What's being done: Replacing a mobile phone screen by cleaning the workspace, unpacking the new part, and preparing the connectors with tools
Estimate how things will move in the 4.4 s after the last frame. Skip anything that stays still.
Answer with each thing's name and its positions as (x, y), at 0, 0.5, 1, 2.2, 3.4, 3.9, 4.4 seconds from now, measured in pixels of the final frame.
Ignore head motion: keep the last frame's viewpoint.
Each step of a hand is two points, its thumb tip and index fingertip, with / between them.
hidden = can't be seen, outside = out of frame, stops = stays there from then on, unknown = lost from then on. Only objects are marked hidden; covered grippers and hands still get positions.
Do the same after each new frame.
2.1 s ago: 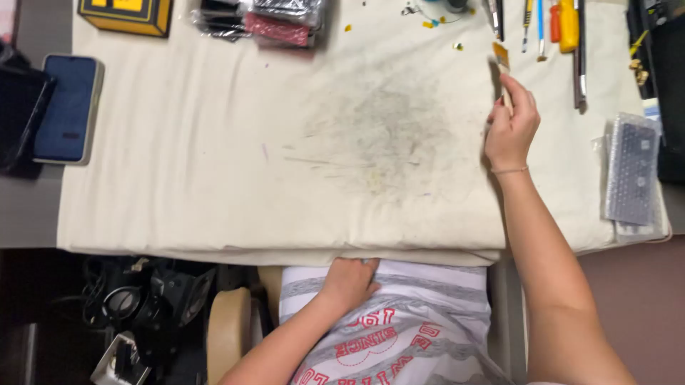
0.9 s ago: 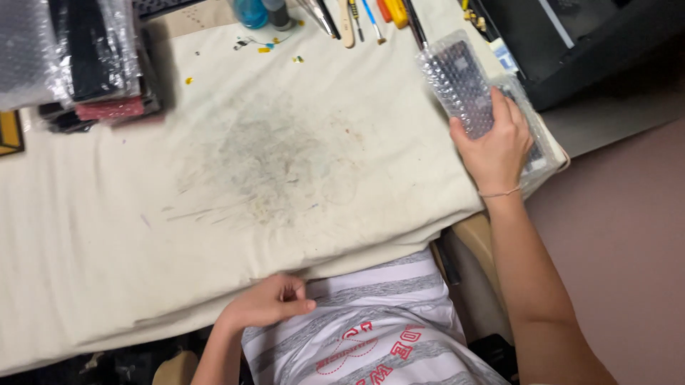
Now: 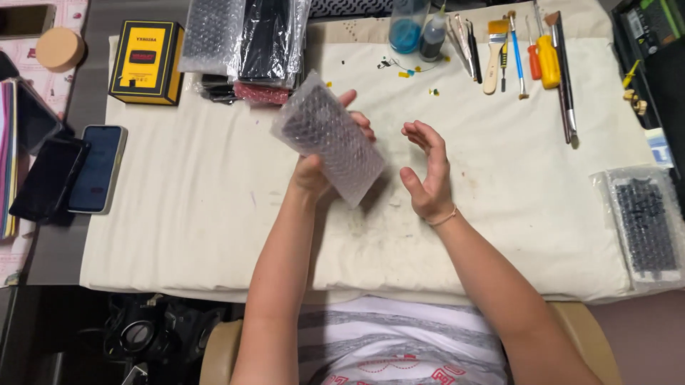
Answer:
screen in frosted bubble-wrap pouch: (330, 139) (323, 156) (341, 157) (378, 162) hidden hidden hidden
dark screen in clear bubble wrap: (643, 226) (643, 226) (642, 211) (401, 170) (391, 175) stops
spare screen in clear sleeve: hidden hidden hidden (668, 236) outside (664, 196) (659, 224)
phone screen with orange flex cable: hidden hidden hidden hidden (628, 205) (620, 209) (640, 214)
clear plastic sleeve: hidden hidden hidden hidden (625, 201) (615, 203) (641, 213)
left hand: (316, 164)/(351, 92) (271, 149)/(371, 128) (294, 150)/(365, 135) (370, 173)/(412, 160) (382, 165)/(411, 146) stops
right hand: (402, 169)/(418, 124) (424, 150)/(428, 131) (616, 242)/(662, 233) (391, 238)/(426, 191) (684, 236)/outside (593, 235)/(656, 250) (627, 258)/(618, 248)

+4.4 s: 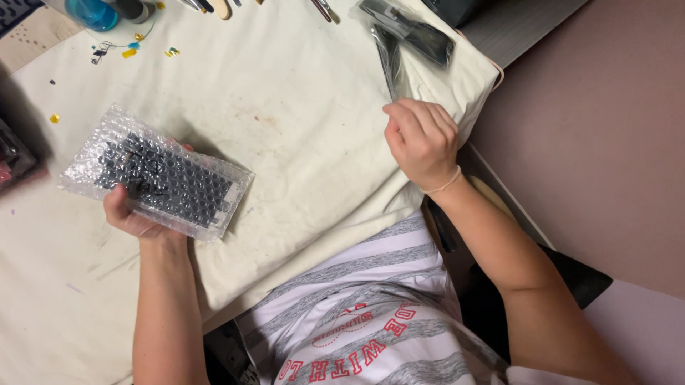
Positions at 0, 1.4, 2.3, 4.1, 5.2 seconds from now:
dark screen in clear bubble wrap: (161, 179) (385, 11) stops
phone screen with orange flex cable: (390, 62) (349, 91) (230, 81) (164, 87) (155, 101)
clear plastic sleeve: (390, 60) (334, 84) (210, 84) outside outside
left hand: (122, 186)/(148, 143) (284, 64)/(285, 51) (59, 144)/(63, 147) (120, 127)/(135, 108) (146, 136)/(129, 127)
right hand: (403, 109)/(387, 107) (402, 95)/(405, 80) (231, 41)/(230, 45) outside (76, 286)/(71, 287)

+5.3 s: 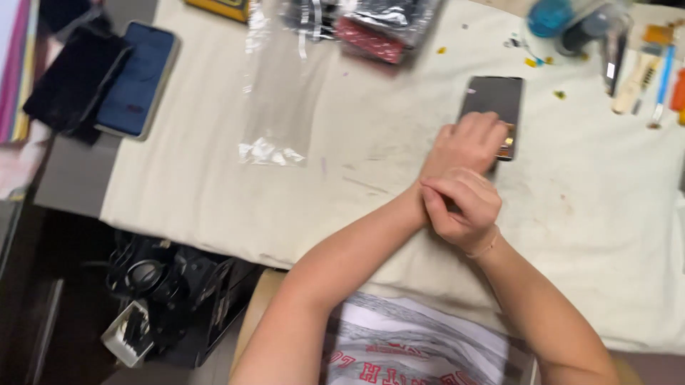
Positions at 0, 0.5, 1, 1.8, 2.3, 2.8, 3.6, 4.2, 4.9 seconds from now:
phone screen with orange flex cable: (491, 118) (472, 136) (484, 133) stops
silver curved tweezers: (620, 57) (620, 57) (552, 76) (446, 106) (487, 104) stops
black curved tweezers: (619, 59) (619, 59) (619, 59) (619, 59) (627, 44) (617, 53) (563, 72) (560, 75) (563, 71)
left hand: (495, 148)/(500, 137) (484, 193)/(488, 152) (510, 159)/(504, 136) (430, 112)/(409, 101) (466, 108)/(458, 90) (474, 111)/(469, 100) (531, 57)/(532, 46) (529, 57)/(533, 48) (506, 45)/(501, 46)
right hand: (422, 187)/(421, 183) (615, 79)/(626, 71) (683, 89)/(679, 92) (617, 58)/(619, 60) (615, 61)/(619, 63) (596, 72)/(602, 57) (547, 85)/(543, 72) (545, 87)/(540, 75) (547, 86)/(546, 73)

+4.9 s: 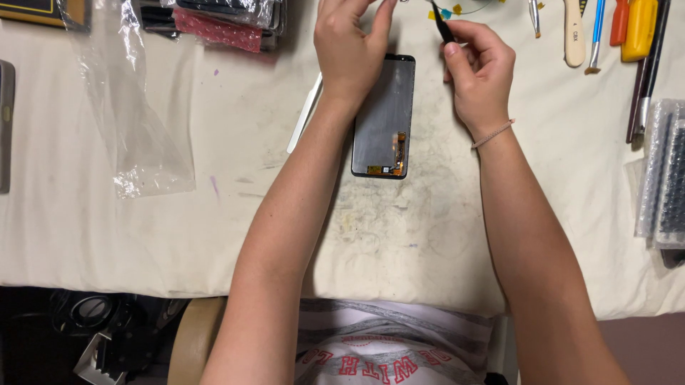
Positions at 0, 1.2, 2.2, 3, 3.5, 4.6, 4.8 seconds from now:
silver curved tweezers: (304, 115) (327, 112) (355, 148) (358, 150) (352, 146) (355, 148) (356, 149)
black curved tweezers: (444, 29) (477, 173) (463, 147) (445, 144) (431, 142) (442, 150) (447, 149)
left hand: (387, 1)/(383, 4) (333, 103)/(333, 92) (367, 137)/(375, 135) (379, 144)/(370, 145) (376, 142)/(370, 147) (372, 147)/(367, 148) (372, 147)/(367, 149)
right hand: (448, 44)/(446, 27) (493, 91)/(506, 77) (446, 108)/(455, 103) (422, 133)/(443, 126) (426, 135)/(446, 135) stops

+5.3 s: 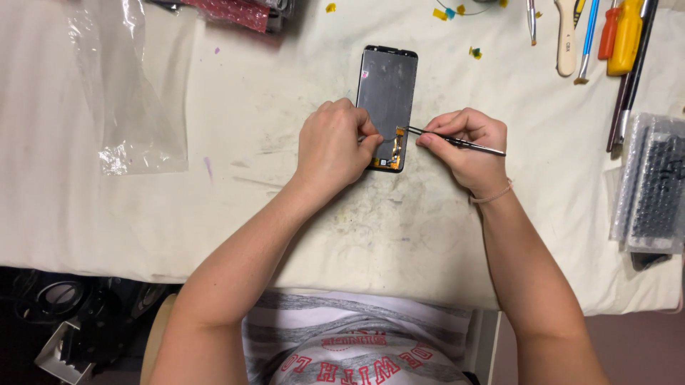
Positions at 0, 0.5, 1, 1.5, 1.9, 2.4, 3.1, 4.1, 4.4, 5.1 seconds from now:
black curved tweezers: (456, 142) (454, 141) (449, 143) (462, 129) (473, 132) (452, 142) (450, 143) (465, 138) (461, 143) (458, 143)
left hand: (373, 140)/(368, 142) (373, 140)/(369, 142) (375, 137)/(369, 137) (376, 138)/(370, 128) (376, 136)/(367, 136) stops
right hand: (423, 135)/(439, 134) (419, 136)/(436, 134) (419, 136)/(435, 132) (428, 119)/(436, 109) (442, 115)/(451, 112) (418, 127)/(429, 133) (417, 128)/(428, 133) (430, 126)/(445, 120) (423, 131)/(440, 131) (418, 134)/(434, 132)

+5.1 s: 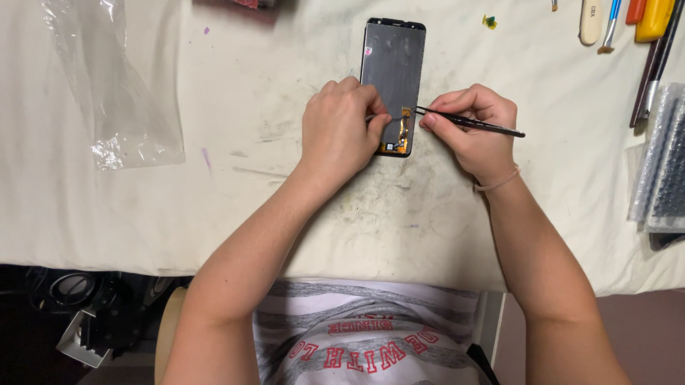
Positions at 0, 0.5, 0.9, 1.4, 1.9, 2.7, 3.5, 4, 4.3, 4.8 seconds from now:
black curved tweezers: (470, 122) (470, 122) (470, 120) (465, 119) (486, 114) (468, 121) (467, 120) (473, 123) (475, 121) (500, 108)
right hand: (428, 113)/(445, 111) (427, 111)/(443, 112) (426, 110)/(440, 111) (420, 112)/(435, 110) (442, 99)/(460, 109) (427, 110)/(446, 116) (423, 110)/(442, 117) (431, 110)/(450, 119) (430, 110)/(450, 119) (461, 90)/(481, 100)

